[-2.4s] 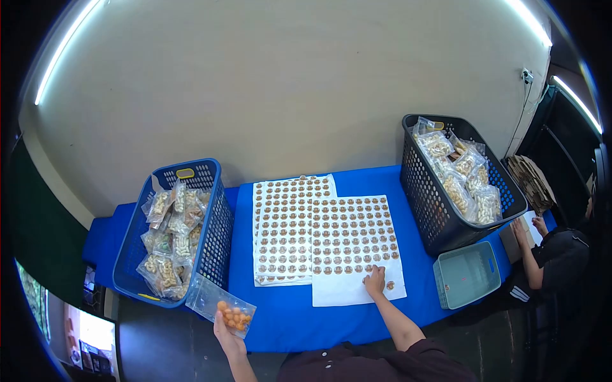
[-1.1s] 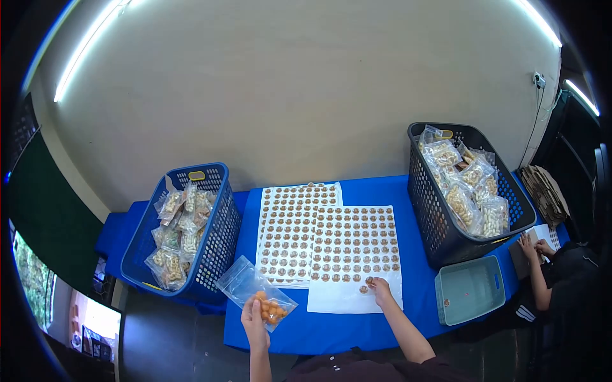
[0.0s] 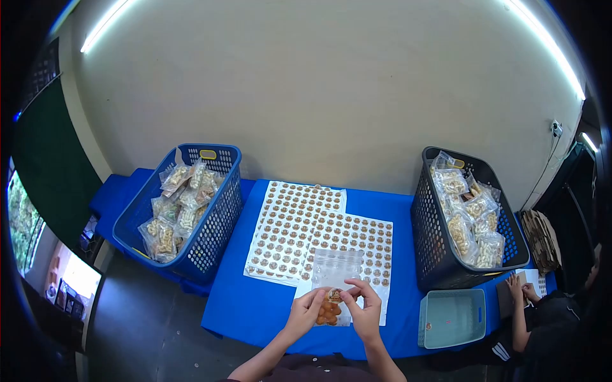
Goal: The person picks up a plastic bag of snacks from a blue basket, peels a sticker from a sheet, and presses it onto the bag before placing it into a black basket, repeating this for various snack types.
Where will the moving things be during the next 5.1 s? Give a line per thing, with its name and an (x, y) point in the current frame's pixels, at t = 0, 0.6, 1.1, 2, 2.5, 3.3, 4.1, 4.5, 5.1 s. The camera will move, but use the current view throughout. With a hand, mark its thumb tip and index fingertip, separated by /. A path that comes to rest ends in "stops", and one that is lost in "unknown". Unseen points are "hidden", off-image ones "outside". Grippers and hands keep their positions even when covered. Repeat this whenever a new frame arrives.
clear bag of orange snacks: (336, 286) (333, 280) (328, 276) (340, 280) (340, 280) (334, 278) (325, 278) (328, 280) (329, 285)
round brown sticker: (335, 296) (334, 288) (331, 283) (336, 289) (337, 288) (332, 285) (325, 284) (329, 285) (322, 295)
left hand: (321, 293)/(333, 292) (332, 295)/(334, 286) (327, 290)/(328, 283) (334, 295)/(336, 286) (329, 286)/(335, 285) (328, 285)/(333, 283) (324, 290)/(327, 283) (320, 288)/(324, 282) (320, 270)/(321, 273)
right hand: (343, 295)/(346, 285) (341, 288)/(352, 274) (343, 282)/(359, 266) (343, 281)/(338, 282) (345, 283)/(340, 282) (336, 286)/(336, 281) (332, 287)/(329, 280) (335, 286)/(332, 280) (341, 281)/(350, 267)

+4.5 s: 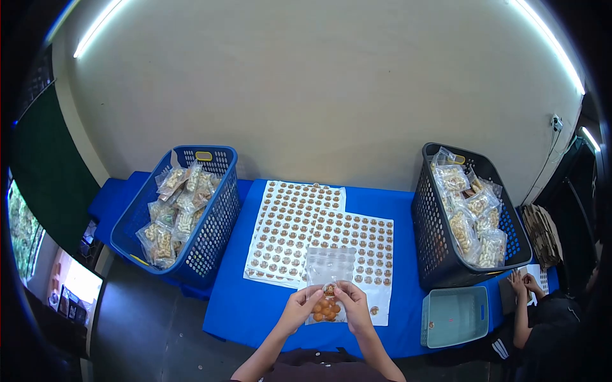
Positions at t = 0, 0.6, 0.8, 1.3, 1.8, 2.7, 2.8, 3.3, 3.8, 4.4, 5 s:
clear bag of orange snacks: (329, 285) (330, 291) (328, 299) (312, 294) (308, 289) (332, 289) (330, 293) (310, 285) (325, 283) (346, 272) (343, 288)
round brown sticker: (330, 290) (323, 301) (326, 306) hidden hidden hidden hidden hidden hidden (339, 269) (344, 291)
left hand: (321, 294)/(324, 287) (320, 276)/(322, 279) (330, 286)/(329, 286) (313, 275)/(312, 276) (305, 263)/(305, 267) (331, 290)/(329, 285) (330, 291)/(327, 286) (305, 269)/(303, 270) (329, 277)/(313, 253) (325, 285)/(320, 265) (316, 293)/(314, 291)
right hand: (336, 291)/(333, 285) (342, 287)/(351, 272) (336, 289)/(341, 285) (332, 296)/(340, 298) (329, 296)/(332, 299) (335, 288)/(342, 278) (331, 292)/(337, 286) (321, 299)/(330, 301) (346, 287)/(344, 290) (379, 274)/(376, 269) (371, 286)/(371, 283)

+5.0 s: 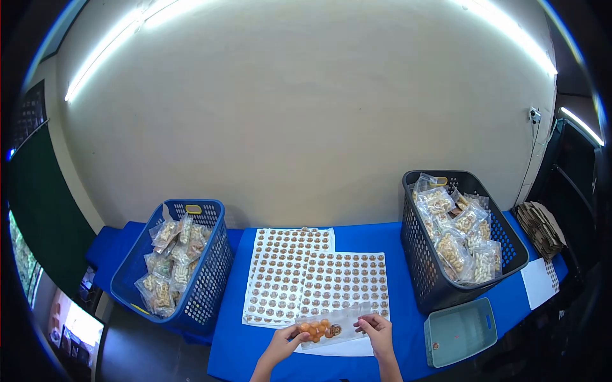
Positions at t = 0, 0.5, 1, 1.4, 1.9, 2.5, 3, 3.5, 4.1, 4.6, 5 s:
clear bag of orange snacks: (335, 326) (330, 313) (336, 309) (453, 254) stops
clear bag of multicoloured snacks: hidden hidden hidden hidden hidden (181, 298) (181, 298) (181, 298) (186, 291) (143, 261) (227, 322)
round brown sticker: (335, 329) (329, 316) (336, 312) hidden hidden hidden hidden hidden hidden hidden hidden
left hand: (307, 333)/(306, 332) (302, 326)/(304, 328) (313, 335)/(317, 333) (295, 342)/(299, 336) (234, 332)/(238, 328) (141, 282)/(143, 280) (178, 275)/(176, 273) (197, 301)/(196, 301) (197, 289)/(194, 291) (158, 268)/(167, 262) (241, 337)/(248, 335)
right hand: (360, 322)/(360, 319) (339, 333)/(335, 328) (330, 333)/(327, 329) (439, 266)/(428, 266) (349, 328)/(348, 338) (338, 325)/(334, 327) (315, 349)/(314, 349) (295, 352)/(294, 350) (303, 367)/(302, 365) (287, 356)/(286, 354) (262, 343)/(262, 338)

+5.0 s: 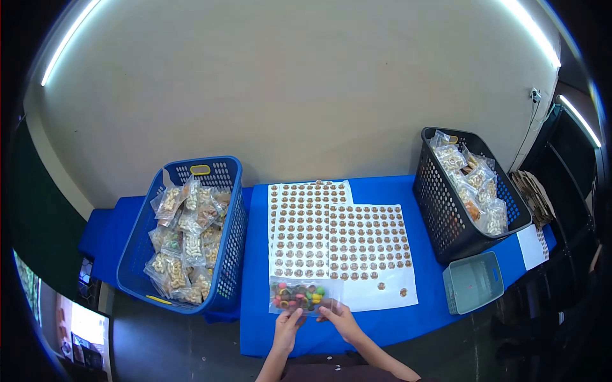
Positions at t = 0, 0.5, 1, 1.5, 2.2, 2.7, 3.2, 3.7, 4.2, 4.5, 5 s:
clear bag of multicoloured snacks: (305, 296) (363, 295) (359, 293) (351, 289) (296, 299) (281, 305) (274, 324) (258, 329) (245, 331) (244, 329) (257, 330)
round brown sticker: (374, 275) (374, 275) (374, 275) (374, 275) (373, 276) (336, 288) (296, 319) (283, 322) (279, 320) (277, 319) (286, 322)
left hand: (296, 308)/(300, 303) (346, 313)/(343, 305) (333, 306)/(332, 298) (330, 298)/(330, 292) (295, 304)/(298, 298) (291, 303)/(294, 295) (286, 312)/(298, 307) (273, 317)/(287, 311) (277, 323)/(282, 313) (275, 320)/(280, 311) (287, 330)/(288, 315)
right hand: (321, 309)/(317, 304) (363, 295)/(356, 293) (373, 284)/(379, 274) (371, 285)/(378, 273) (370, 283)/(370, 277) (343, 289)/(342, 286) (304, 318)/(307, 308) (291, 323)/(300, 307) (285, 321)/(296, 303) (283, 319)/(304, 294) (283, 323)/(293, 313)

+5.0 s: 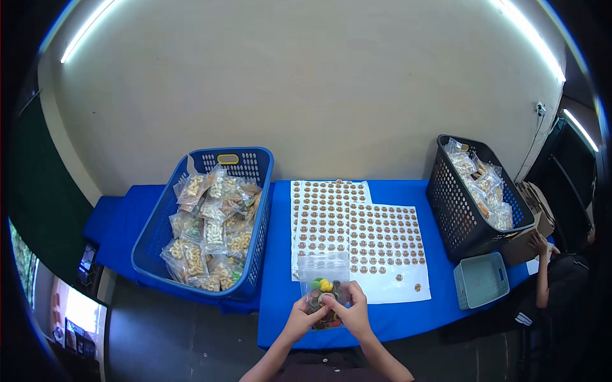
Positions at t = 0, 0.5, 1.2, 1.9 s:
clear bag of multicoloured snacks: (325, 289) (322, 291) (318, 287) (311, 282)
round brown sticker: (327, 299) (324, 298) (320, 295) (313, 292)
left hand: (328, 307)/(327, 293) (321, 299)/(322, 291) (319, 300)/(320, 287) (309, 288)/(314, 284)
right hand: (326, 298)/(334, 289) (327, 296)/(329, 287) (322, 297)/(328, 289) (318, 289)/(322, 286)

